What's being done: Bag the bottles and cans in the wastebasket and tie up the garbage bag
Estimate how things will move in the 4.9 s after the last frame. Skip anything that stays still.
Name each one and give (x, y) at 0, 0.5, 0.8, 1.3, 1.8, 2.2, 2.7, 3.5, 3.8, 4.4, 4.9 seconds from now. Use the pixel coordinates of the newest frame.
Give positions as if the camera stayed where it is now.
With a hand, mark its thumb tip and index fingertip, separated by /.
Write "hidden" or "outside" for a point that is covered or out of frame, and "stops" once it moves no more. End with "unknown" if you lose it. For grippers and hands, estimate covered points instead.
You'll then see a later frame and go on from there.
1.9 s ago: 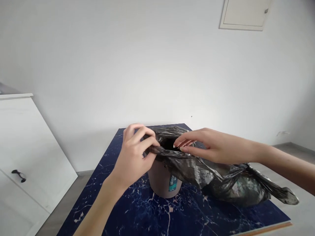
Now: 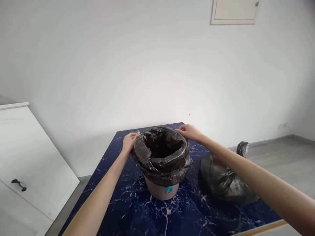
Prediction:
small gray wastebasket: (162, 173) (162, 173) (162, 173) (184, 143) (194, 138) stops
black plastic bin liner: (162, 155) (163, 158) (162, 158) (184, 130) (196, 125) (199, 127) stops
left hand: (141, 133)/(139, 131) (138, 154)/(137, 151) (137, 162)/(136, 159) (138, 165)/(137, 162) (138, 166)/(138, 164) (139, 166)/(138, 164) (140, 168)/(139, 168) (143, 173)/(142, 173) stops
right hand: (174, 130)/(178, 133) (180, 138)/(177, 136) (177, 166)/(178, 155) (189, 136)/(194, 132) (195, 132)/(199, 121) (183, 152)/(179, 147) (166, 195)/(163, 180) (169, 198)/(166, 183) stops

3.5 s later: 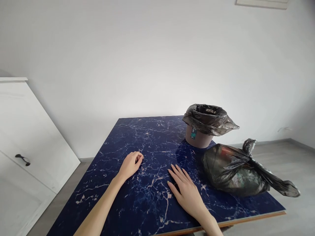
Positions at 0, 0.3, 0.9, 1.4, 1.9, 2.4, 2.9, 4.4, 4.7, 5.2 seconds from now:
black garbage bag filled with bottles and cans: (235, 170) (235, 170) (235, 170) (235, 170) (235, 170) (235, 170) (235, 170) (186, 155) stops
right hand: (169, 183)/(167, 169) (169, 183)/(167, 170) (169, 182)/(167, 170) (169, 182)/(167, 170) (169, 182)/(167, 170) (169, 182)/(167, 170) (217, 159)/(214, 152) (192, 171)/(189, 167) (190, 172)/(191, 163) (175, 170)/(176, 165)

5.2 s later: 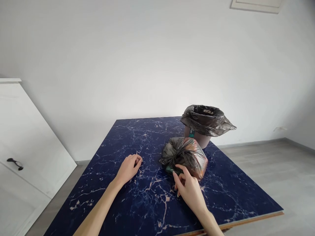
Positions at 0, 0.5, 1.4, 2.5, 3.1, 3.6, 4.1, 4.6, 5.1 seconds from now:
black garbage bag filled with bottles and cans: (184, 157) (181, 160) (177, 163) (178, 164) (176, 170) (173, 173) (170, 178) (155, 180) (155, 180)
left hand: (143, 160)/(142, 163) (147, 157)/(147, 161) (168, 137)/(162, 148) (170, 138)/(166, 147) (177, 152)/(174, 145) (171, 165)/(170, 173) (158, 175)/(159, 173) (140, 166)/(140, 163) (146, 172)/(150, 162)
right hand: (174, 173)/(174, 167) (169, 179)/(168, 178) (170, 185)/(172, 192) (167, 189)/(174, 204) (170, 182)/(175, 189) (186, 187)/(194, 204) (184, 201)/(196, 220) (166, 226)/(169, 230) (204, 172)/(201, 180)

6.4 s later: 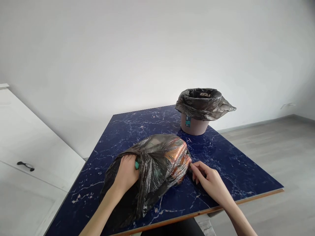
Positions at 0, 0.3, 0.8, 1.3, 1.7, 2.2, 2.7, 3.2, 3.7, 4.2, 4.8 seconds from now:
black garbage bag filled with bottles and cans: (150, 174) (150, 175) (144, 181) (144, 182) (144, 182) (144, 182) (146, 179) (147, 177) (148, 176) (147, 178) (140, 188)
clear plastic bottle with teal cap: hidden (128, 161) (68, 174) (62, 155) (80, 153) (83, 152) stops

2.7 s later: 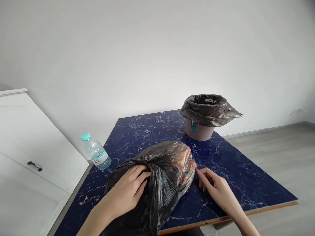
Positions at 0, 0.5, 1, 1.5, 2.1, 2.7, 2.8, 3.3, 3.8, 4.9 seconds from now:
black garbage bag filled with bottles and cans: (153, 183) (154, 181) (154, 180) (154, 181) (148, 190) (152, 184) (152, 179) (149, 183) (146, 184) (175, 170)
clear plastic bottle with teal cap: hidden hidden hidden hidden (129, 171) (138, 157) (145, 148) (135, 147) (131, 147) (79, 143)
left hand: (145, 182)/(153, 178) (160, 169)/(164, 171) (160, 173)/(162, 166) unknown
right hand: (197, 172)/(198, 181) (198, 171)/(199, 181) (198, 171)/(199, 181) (198, 171)/(200, 182) (198, 171)/(200, 181) (190, 167)/(189, 157) (184, 166)/(185, 150) (171, 168)/(169, 154) (171, 167)/(173, 156) (214, 164)/(213, 168)

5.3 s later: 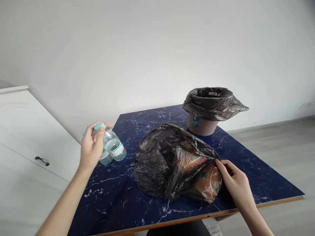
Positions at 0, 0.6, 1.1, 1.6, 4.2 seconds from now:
left hand: (104, 126)/(106, 125) (109, 128)/(108, 126) (113, 135)/(109, 128) (164, 164)/(170, 160) unknown

